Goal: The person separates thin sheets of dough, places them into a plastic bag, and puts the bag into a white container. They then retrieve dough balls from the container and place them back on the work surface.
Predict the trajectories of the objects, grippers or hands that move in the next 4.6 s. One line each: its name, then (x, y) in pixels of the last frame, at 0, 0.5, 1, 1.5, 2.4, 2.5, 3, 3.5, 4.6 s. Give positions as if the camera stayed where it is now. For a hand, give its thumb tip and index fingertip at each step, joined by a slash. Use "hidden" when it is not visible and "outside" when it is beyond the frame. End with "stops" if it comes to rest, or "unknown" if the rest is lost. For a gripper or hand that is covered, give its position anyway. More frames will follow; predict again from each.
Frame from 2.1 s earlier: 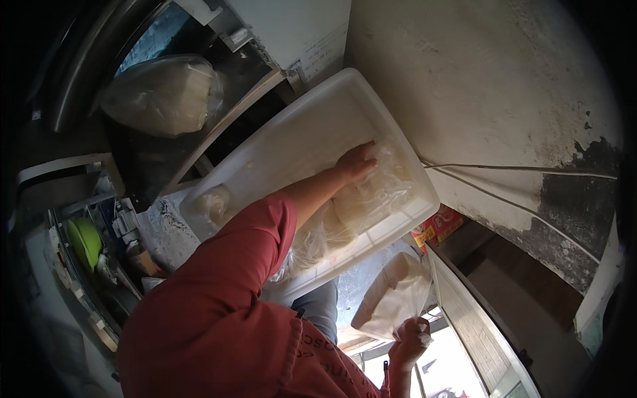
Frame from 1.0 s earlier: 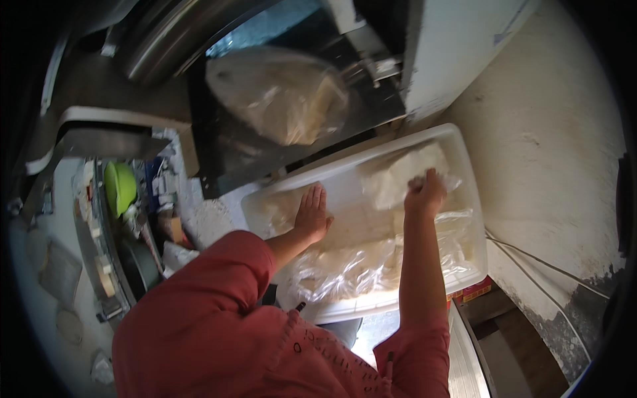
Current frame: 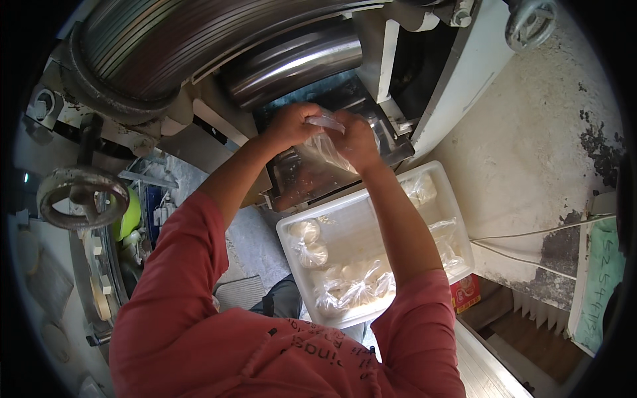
clear bag of square dough sheets: (328, 147) (343, 142) (339, 230) (367, 229) (367, 235) stops
clear bag of dough sheets: (416, 258) (416, 258) (416, 258) (416, 258) (421, 258) (425, 259) (425, 248) (418, 256) (419, 260)
left hand: (318, 129)/(319, 121) (330, 124)/(331, 120) (311, 217)/(319, 212) (354, 237)/(351, 237) (436, 237)/(432, 226) (439, 232)/(433, 230) (434, 267)/(429, 265) (436, 272)/(433, 265) (441, 256)/(447, 249)
right hand: (327, 127)/(332, 121) (386, 150)/(389, 136) (364, 239)/(368, 234) (399, 241)/(398, 239) (418, 275)/(422, 267) (427, 284)/(427, 281) (438, 275)/(449, 264) (411, 256)/(418, 247) (454, 252)/(460, 245)

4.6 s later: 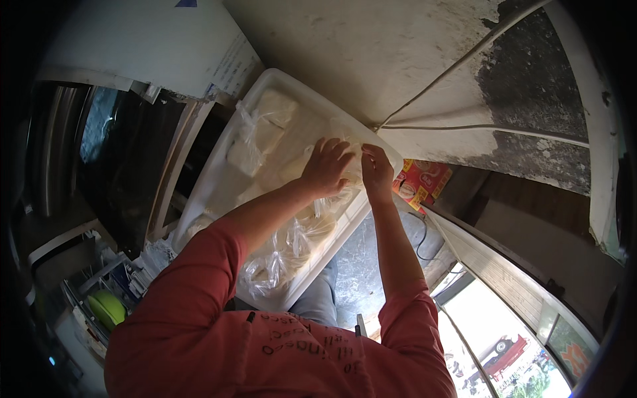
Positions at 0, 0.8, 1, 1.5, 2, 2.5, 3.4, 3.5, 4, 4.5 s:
clear bag of square dough sheets: (249, 196) (249, 196) (249, 196) (249, 196) (249, 196) (249, 196) (249, 196) (249, 196) (248, 213) (242, 219)
left hand: (348, 171)/(350, 159) (376, 195)/(385, 184) (368, 156)/(367, 155) (376, 143)/(375, 150) (349, 134)/(346, 141) (293, 164)/(313, 155) (233, 217)/(235, 201) (243, 223)/(244, 204) (241, 211)/(242, 206) (228, 237)/(226, 221)
right hand: (362, 157)/(366, 144) (384, 183)/(384, 184) (364, 171)/(370, 146) (360, 158)/(354, 155) (352, 175)/(346, 161) (319, 207)/(329, 209) (307, 257)/(310, 250) (287, 232)/(291, 224) (261, 205)/(260, 206) (295, 239)/(297, 231)

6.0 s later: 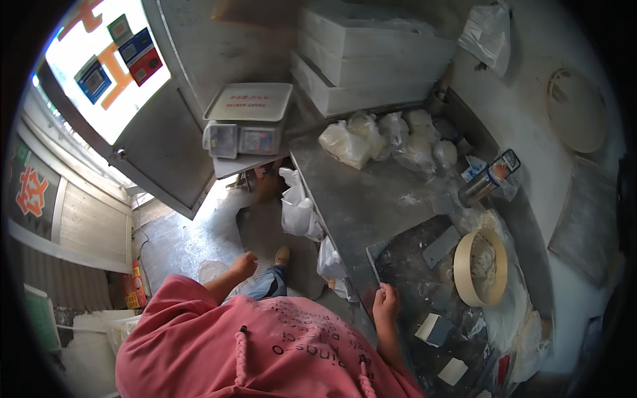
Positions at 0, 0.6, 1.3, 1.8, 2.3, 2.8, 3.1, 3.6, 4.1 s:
empty translucent plastic bag: hidden hidden hidden hidden hidden hidden (378, 10) (381, 10) outside
left hand: (253, 263)/(254, 259) (328, 161)/(330, 164) (280, 208)/(275, 203) (286, 218)/(283, 217) (286, 211)/(278, 201) (280, 213)/(276, 209) (312, 110)/(311, 101) (393, 27)/(395, 24) outside
right hand: (379, 290)/(382, 283) (379, 270)/(382, 276) (406, 310)/(406, 314) (461, 321)/(467, 322) (492, 318)/(493, 316) (444, 218)/(443, 217) (402, 159)/(403, 159) (405, 154)/(407, 155) (391, 143)/(393, 143)

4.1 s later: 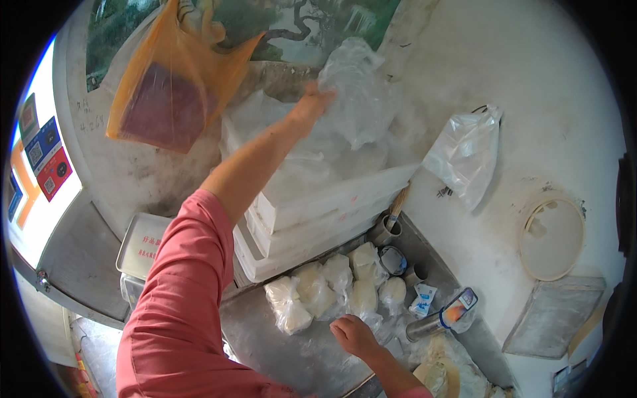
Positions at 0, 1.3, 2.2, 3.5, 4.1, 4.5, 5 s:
empty translucent plastic bag: (356, 92) (347, 363) (348, 390) outside (228, 397) (208, 375) (184, 375)
metal door with glass panel and red characters: (55, 209) (55, 209) (55, 209) (55, 209) (55, 209) (55, 209) (60, 229)
left hand: (333, 98)/(328, 92) (327, 336)/(328, 338) outside outside (183, 391)/(179, 382) unknown
right hand: (335, 329)/(337, 328) (373, 363)/(373, 356) (346, 392)/(341, 384) outside/(360, 386) outside/(258, 389) outside/(237, 396) outside/(207, 390)

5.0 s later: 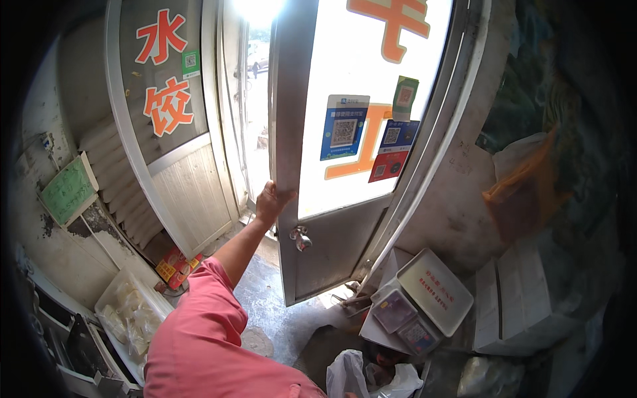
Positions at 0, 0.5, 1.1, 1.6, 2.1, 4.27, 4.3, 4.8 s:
empty translucent plastic bag: (345, 374) (334, 362) (297, 346) (263, 282) (213, 214) (235, 213) (243, 220) (237, 223)
metal door with glass panel and red characters: (343, 199) (377, 228) (406, 215) (406, 215) (406, 215) hidden hidden hidden
left hand: (291, 194)/(279, 189) (348, 291)/(333, 264) (264, 320)/(267, 318) (237, 276)/(243, 287) (202, 203)/(212, 203) (220, 242)/(218, 245) (223, 244)/(221, 247) (227, 240)/(226, 242)
right hand: outside/(344, 394) (333, 382)/(337, 370) (300, 364)/(300, 348) (289, 274)/(286, 276) (239, 207)/(230, 206) (250, 202)/(247, 204) (249, 203)/(248, 206) (248, 216)/(247, 217)

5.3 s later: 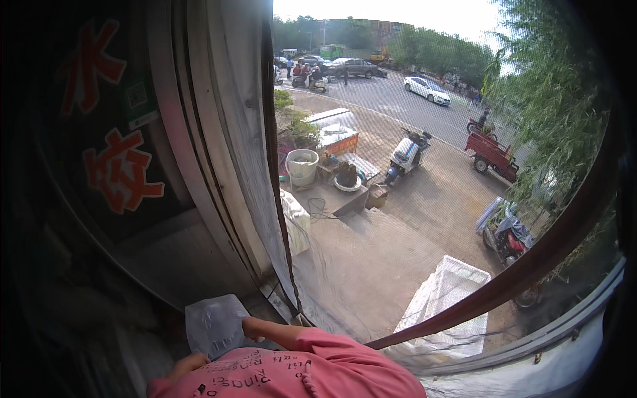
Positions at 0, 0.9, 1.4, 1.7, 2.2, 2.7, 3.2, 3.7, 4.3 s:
empty translucent plastic bag: (217, 324) (228, 334) (232, 327) (223, 305) (229, 316) (229, 305) (222, 303) (213, 293) (239, 299)
left hand: (208, 349)/(208, 350) (193, 329)/(196, 333) (193, 318)/(198, 319) (215, 340)/(220, 343) (213, 343)/(216, 343) (212, 333)/(215, 333) (232, 308)/(237, 305) (208, 336)/(207, 337) (209, 310)/(190, 289)
right hand: (235, 322)/(231, 321) (234, 312)/(236, 316) (228, 297)/(228, 296) (244, 304)/(242, 304) (260, 318)/(251, 316) (263, 313)/(260, 314) (225, 321)/(228, 325) (219, 276)/(229, 256) (217, 306)/(210, 292)

